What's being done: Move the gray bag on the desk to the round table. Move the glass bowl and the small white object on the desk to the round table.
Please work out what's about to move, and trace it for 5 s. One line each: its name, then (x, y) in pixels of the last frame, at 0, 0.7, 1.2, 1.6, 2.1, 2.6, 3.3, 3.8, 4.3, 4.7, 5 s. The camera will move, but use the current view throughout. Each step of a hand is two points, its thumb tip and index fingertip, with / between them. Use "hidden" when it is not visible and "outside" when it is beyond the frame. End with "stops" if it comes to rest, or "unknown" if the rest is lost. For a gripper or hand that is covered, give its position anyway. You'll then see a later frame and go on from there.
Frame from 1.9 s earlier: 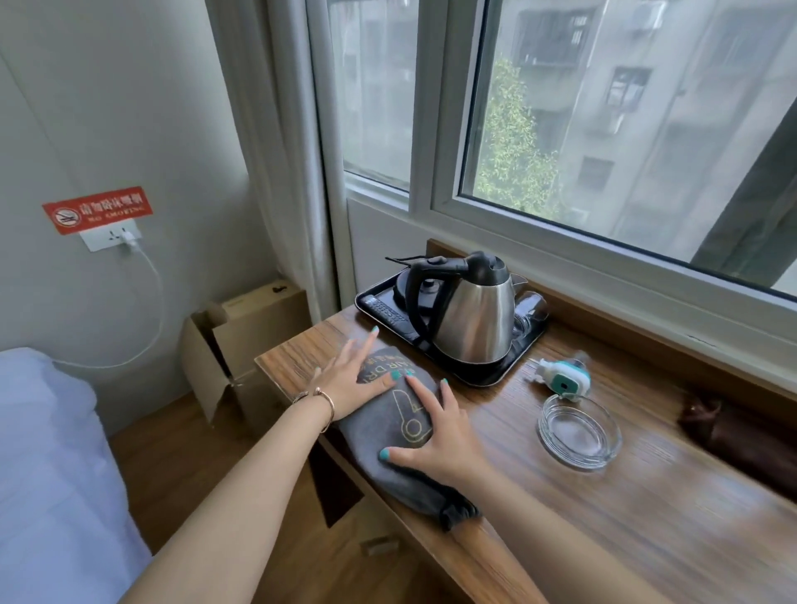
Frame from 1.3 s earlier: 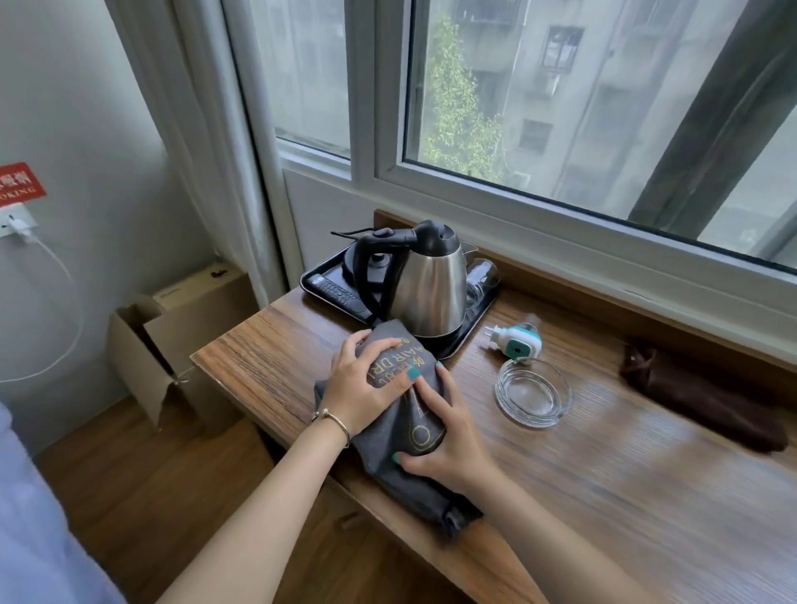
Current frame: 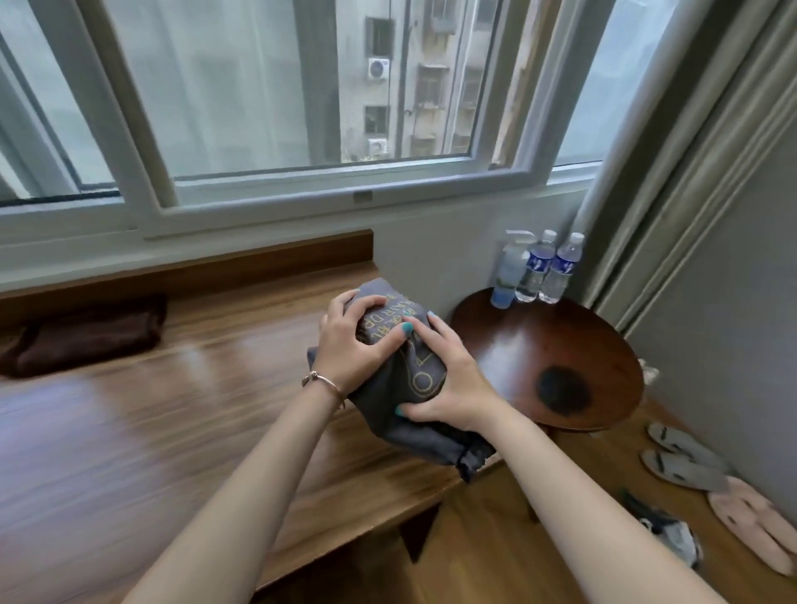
gray drawstring hair dryer bag: (398, 376) (518, 319) (493, 318) (477, 320) (473, 321) stops
left hand: (404, 329)/(388, 303) (533, 281)/(521, 269) (507, 286)/(498, 282) (496, 290)/(488, 288) (489, 295)/(483, 288) (492, 295)/(486, 284) (515, 326)/(501, 329) (491, 314)/(473, 327) (357, 447)/(330, 471) outside outside
right hand: (398, 407)/(406, 317) (515, 332)/(533, 272) (487, 324)/(503, 283) (473, 320)/(494, 289) (463, 321)/(490, 293) (469, 314)/(496, 292) (517, 326)/(514, 320) (517, 300)/(510, 302) (371, 394)/(362, 400) (197, 559)/(184, 571) (48, 561)/(7, 563)

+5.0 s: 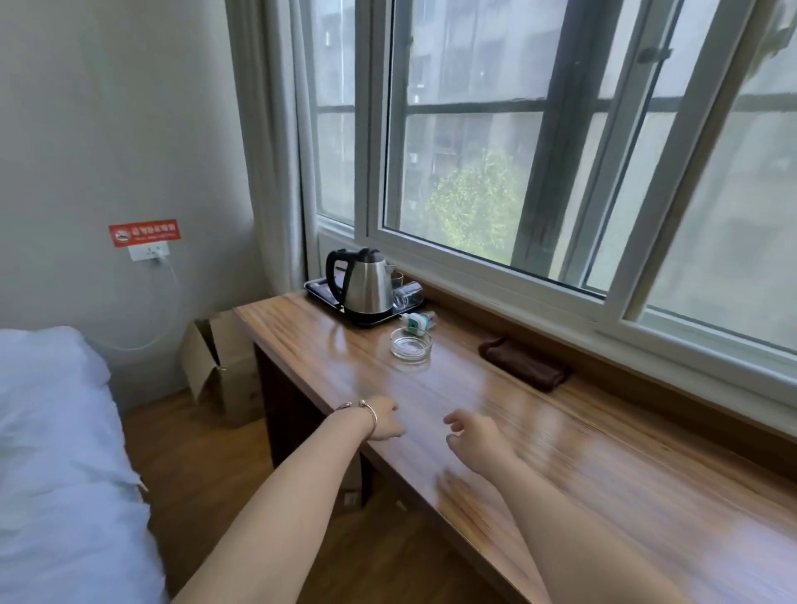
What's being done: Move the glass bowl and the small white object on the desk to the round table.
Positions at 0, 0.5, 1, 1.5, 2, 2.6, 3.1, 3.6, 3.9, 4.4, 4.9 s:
clear glass bowl: (411, 345) (411, 345) (411, 345) (404, 337) (407, 334) (522, 377) outside outside outside outside outside
small white and teal plug-in device: (418, 321) (418, 321) (418, 321) (418, 323) (434, 315) (562, 375) outside outside outside outside outside
left hand: (403, 427)/(393, 405) (418, 367)/(395, 331) (418, 351)/(413, 315) (402, 345)/(403, 317) (406, 344)/(406, 319) (518, 392)/(529, 353) outside outside outside outside outside
right hand: (453, 432)/(443, 418) (450, 359)/(448, 345) (415, 320)/(423, 308) (406, 322)/(412, 315) (418, 314)/(425, 306) (538, 369)/(553, 360) outside outside outside outside outside

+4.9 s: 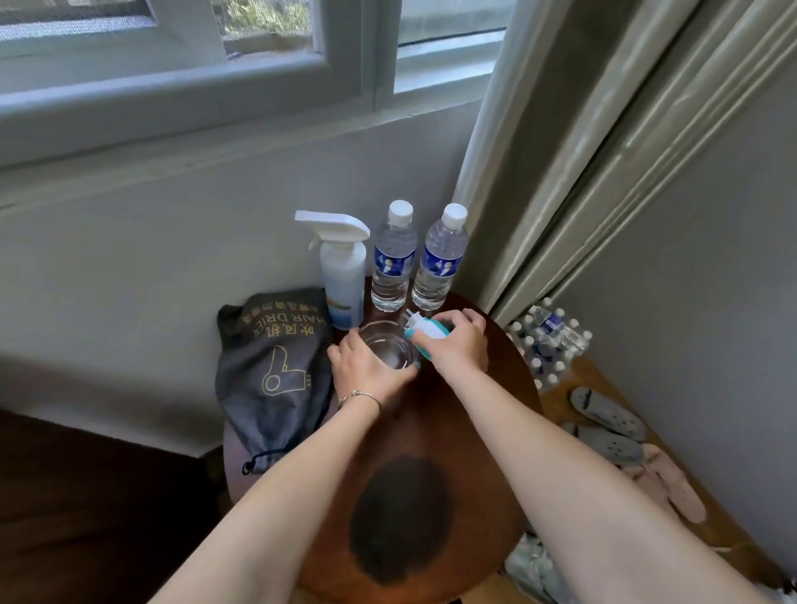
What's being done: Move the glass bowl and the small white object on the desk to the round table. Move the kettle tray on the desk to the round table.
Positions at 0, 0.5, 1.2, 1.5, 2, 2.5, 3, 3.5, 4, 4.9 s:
left hand: (419, 363)/(358, 334) (418, 352)/(355, 331) (419, 354)/(350, 324) (419, 356)/(355, 318) (411, 354)/(351, 314) (385, 340)/(366, 324) (383, 417)/(369, 433) (383, 506)/(368, 535) outside unknown
right hand: (409, 330)/(430, 320) (416, 326)/(436, 319) (416, 328)/(432, 313) (413, 327)/(431, 308) (413, 331)/(435, 307) (416, 334)/(441, 319) (404, 412)/(417, 400) (426, 500)/(433, 477) outside outside

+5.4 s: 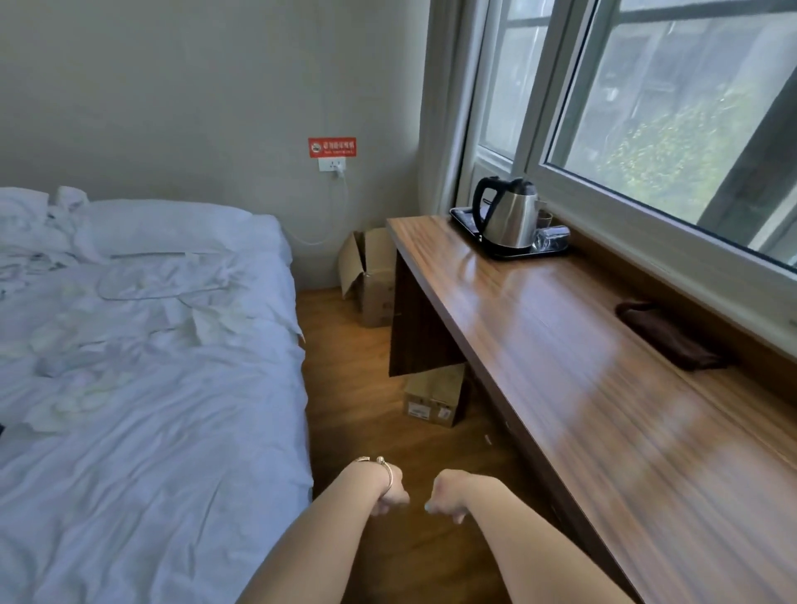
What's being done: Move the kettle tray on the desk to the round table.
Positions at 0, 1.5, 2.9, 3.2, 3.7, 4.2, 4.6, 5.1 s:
black tray with steel kettle, base, glasses and remote: (508, 232) (508, 232) (508, 232) (508, 232) (492, 219) (492, 210) stops
left hand: (405, 499)/(390, 511) (401, 221)/(401, 227) (482, 204)/(485, 203) (484, 209)/(490, 207) (484, 210)/(495, 200) (481, 197)/(497, 193) stops
right hand: (426, 505)/(433, 492) (413, 224)/(409, 224) (533, 241)/(545, 246) (534, 244)/(548, 252) (531, 215)/(541, 222) (511, 212)/(544, 226) (509, 214)/(538, 231) (499, 208)/(530, 225)

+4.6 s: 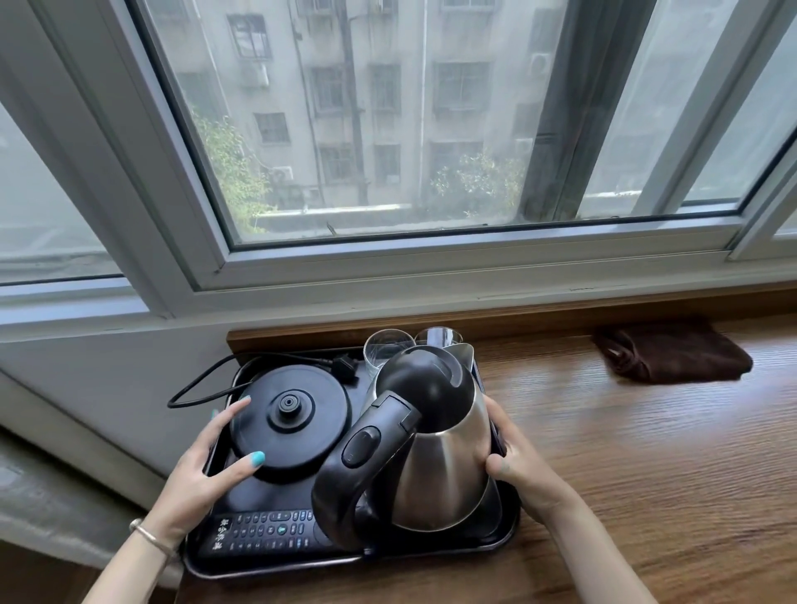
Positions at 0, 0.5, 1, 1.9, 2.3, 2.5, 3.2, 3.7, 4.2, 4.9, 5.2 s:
black tray with steel kettle, base, glasses and remote: (355, 467) (367, 482) (427, 528) outside outside outside outside outside outside outside outside
left hand: (261, 469)/(255, 401) (265, 478)/(267, 407) (323, 492)/(331, 419) (722, 556)/(693, 463) outside outside outside outside outside outside outside
right hand: (465, 458)/(454, 392) (487, 497)/(481, 413) (577, 584)/(565, 474) outside unknown

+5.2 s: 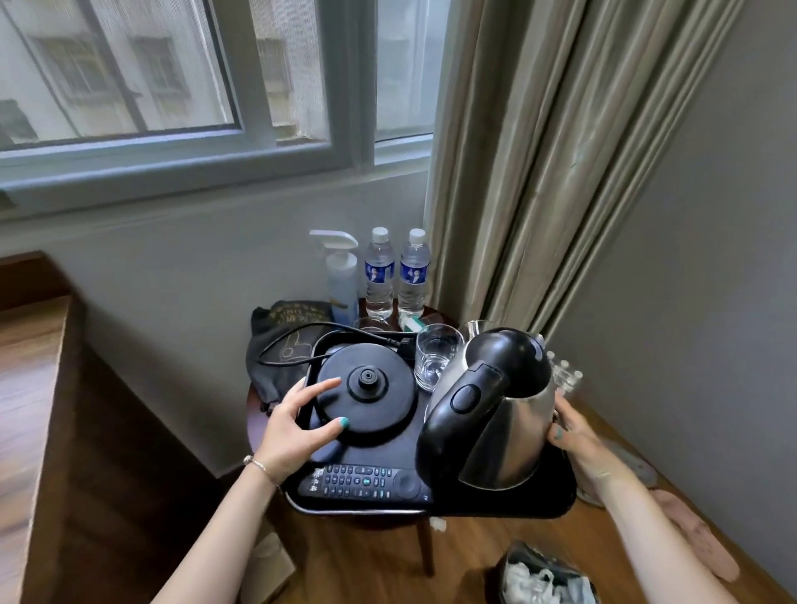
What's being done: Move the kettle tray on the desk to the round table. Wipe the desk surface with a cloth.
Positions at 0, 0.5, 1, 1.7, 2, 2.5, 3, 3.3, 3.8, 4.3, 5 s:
black tray with steel kettle, base, glasses and remote: (427, 430) (444, 440) (429, 431) (418, 418) (414, 418) (419, 413) (420, 416) (420, 416) (420, 416) (420, 416) hidden
left hand: (346, 428)/(343, 380) (376, 452)/(371, 414) (370, 444)/(355, 412) (365, 438)/(355, 402) (362, 436)/(350, 398) (372, 436)/(351, 409) (392, 428)/(389, 412) (386, 434)/(387, 435) (330, 553)/(301, 568) outside outside
right hand: (550, 447)/(520, 387) (546, 442)/(512, 397) (521, 423)/(488, 385) (495, 399)/(469, 373) (492, 401)/(465, 374) (505, 400)/(482, 369) (494, 412)/(497, 403) (484, 427)/(496, 423) (365, 524)/(394, 517) outside outside

